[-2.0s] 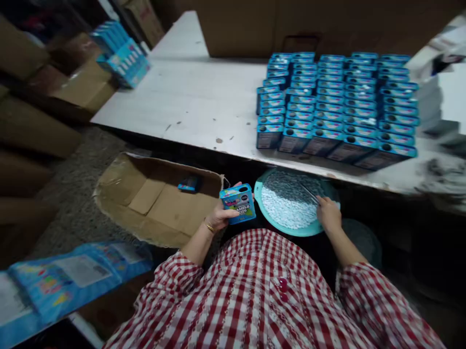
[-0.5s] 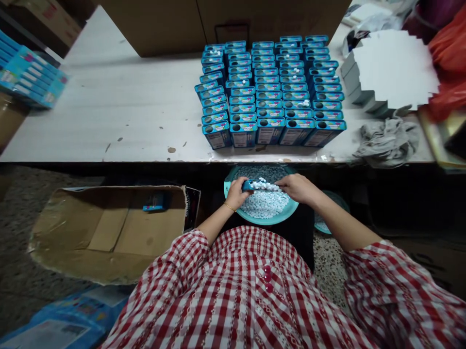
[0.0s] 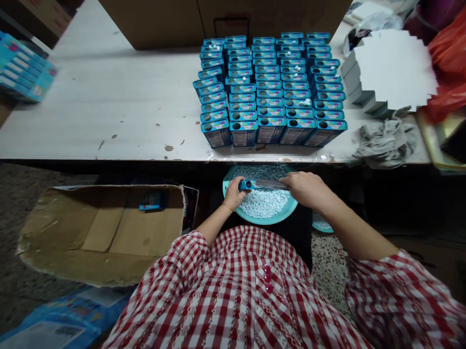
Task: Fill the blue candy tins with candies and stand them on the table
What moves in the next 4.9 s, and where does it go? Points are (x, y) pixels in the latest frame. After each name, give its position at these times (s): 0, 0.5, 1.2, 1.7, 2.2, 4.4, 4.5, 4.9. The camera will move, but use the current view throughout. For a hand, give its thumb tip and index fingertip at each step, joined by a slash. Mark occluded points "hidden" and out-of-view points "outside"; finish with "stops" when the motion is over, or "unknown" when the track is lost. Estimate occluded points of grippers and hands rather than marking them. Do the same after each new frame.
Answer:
blue candy tin: (249, 185) (234, 182) (245, 184) (245, 183) (234, 182) (244, 186) stops
narrow metal scoop: (269, 183) (263, 196) (261, 185) (267, 182) (262, 199) (259, 187) stops
left hand: (249, 191)/(246, 181) (237, 187)/(227, 180) (247, 189)/(244, 180) (245, 189)/(240, 180) (236, 186)/(227, 179) (246, 191)/(241, 182) stops
right hand: (289, 186)/(281, 184) (268, 199)/(261, 198) (277, 186)/(269, 187) (285, 183)/(277, 184) (269, 201)/(260, 201) (276, 188)/(267, 188) (274, 187)/(267, 189) (271, 186)/(267, 187)

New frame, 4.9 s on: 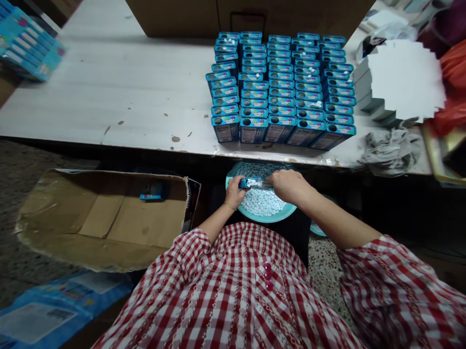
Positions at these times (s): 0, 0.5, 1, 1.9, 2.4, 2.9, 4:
blue candy tin: (248, 183) (249, 183) (244, 178) (189, 113) stops
blue candy tin: (151, 192) (151, 192) (151, 192) (151, 192) (151, 192) (147, 197) (243, 228)
narrow metal scoop: (264, 182) (268, 184) (279, 189) (265, 194) (264, 192) (265, 192) (279, 174)
left hand: (248, 188)/(246, 179) (249, 189)/(247, 179) (243, 184)/(237, 174) (174, 119)/(154, 105) (160, 204)/(157, 187) (156, 192)/(156, 192) (234, 228)/(239, 219)
right hand: (276, 183)/(272, 185) (289, 187)/(276, 186) (293, 193)/(282, 189) (278, 200)/(274, 197) (275, 201)/(275, 201) (272, 201)/(271, 200) (285, 186)/(283, 187)

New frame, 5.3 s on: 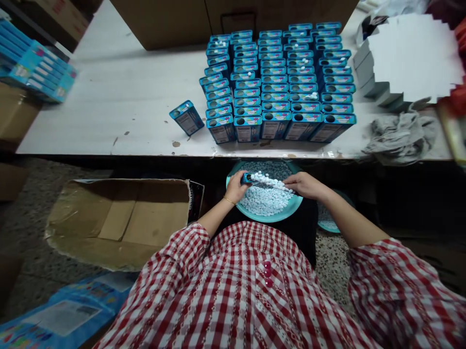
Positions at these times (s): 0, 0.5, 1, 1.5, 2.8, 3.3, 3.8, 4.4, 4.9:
blue candy tin: (248, 178) (254, 182) (243, 182) (236, 175) (243, 179) (239, 178) (251, 183) (241, 181) (239, 180)
narrow metal scoop: (271, 182) (270, 183) (271, 184) (267, 197) (263, 191) (267, 194) (263, 185) (263, 192) (267, 198)
left hand: (250, 185)/(249, 174) (252, 187)/(254, 178) (243, 187)/(238, 178) (238, 181)/(230, 174) (242, 185)/(237, 177) (240, 183)/(234, 175) (249, 188)/(249, 179) (241, 187)/(235, 179) (239, 185)/(234, 177)
right hand: (284, 188)/(280, 190) (277, 182)/(278, 186) (283, 192)/(280, 191) (274, 198)/(269, 198) (275, 196)/(269, 195) (278, 198)/(270, 195) (274, 187)/(273, 191) (275, 197)/(268, 195) (277, 203)/(270, 199)

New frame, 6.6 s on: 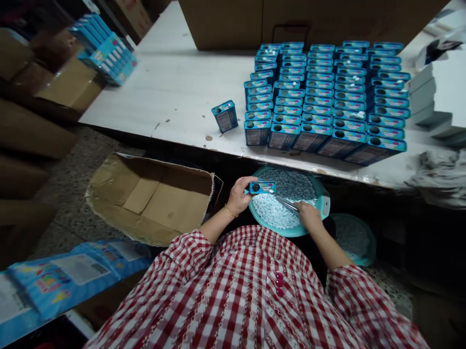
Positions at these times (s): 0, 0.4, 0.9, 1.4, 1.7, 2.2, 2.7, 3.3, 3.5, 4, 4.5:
blue candy tin: (225, 116) (225, 116) (225, 116) (225, 116) (225, 116) (233, 99) (238, 70) stops
blue candy tin: (262, 188) (255, 188) (267, 190) (232, 160) (226, 136) (229, 113) (235, 86) stops
teal basin of white candies: (287, 201) (287, 201) (287, 201) (287, 201) (287, 201) (287, 201) (287, 201) (281, 200) (279, 189) (285, 189) (292, 188)
shallow brown cardboard tray: (151, 198) (151, 198) (151, 198) (151, 198) (151, 198) (151, 198) (151, 198) (151, 198) (151, 198) (157, 199) (168, 195)
left hand: (258, 192)/(258, 181) (251, 193)/(251, 183) (259, 194)/(265, 186) (235, 166)/(227, 156) (227, 139)/(219, 127) (231, 118)/(226, 97) (238, 91)/(219, 72) (242, 223)/(240, 214) (234, 217)/(231, 207) (207, 206)/(201, 197) (169, 239)/(169, 232)
right hand: (300, 210)/(291, 205) (301, 209)/(293, 206) (305, 207)/(295, 204) (309, 211)/(298, 206) (301, 212)/(292, 208) (296, 214)/(287, 211) (295, 217)/(291, 214) (304, 209)/(302, 208) (306, 199)/(305, 198) unknown

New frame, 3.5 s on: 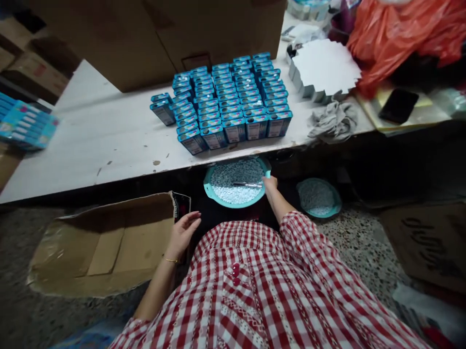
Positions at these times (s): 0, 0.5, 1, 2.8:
teal basin of white candies: (237, 181) (243, 179) (248, 176) hidden
shallow brown cardboard tray: (108, 245) (123, 243) (137, 236) (4, 278)
left hand: (199, 219)/(197, 213) (172, 222)/(164, 217) (145, 275)/(145, 269) (61, 317)/(41, 315)

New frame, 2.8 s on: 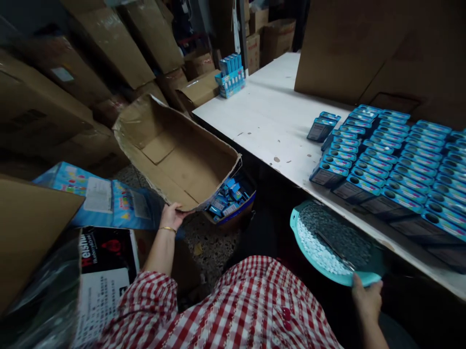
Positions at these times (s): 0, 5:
shallow brown cardboard tray: (175, 155) (244, 113)
open carton of blue tins: (232, 200) (210, 173)
left hand: (184, 206)/(179, 195) (176, 171)/(179, 175)

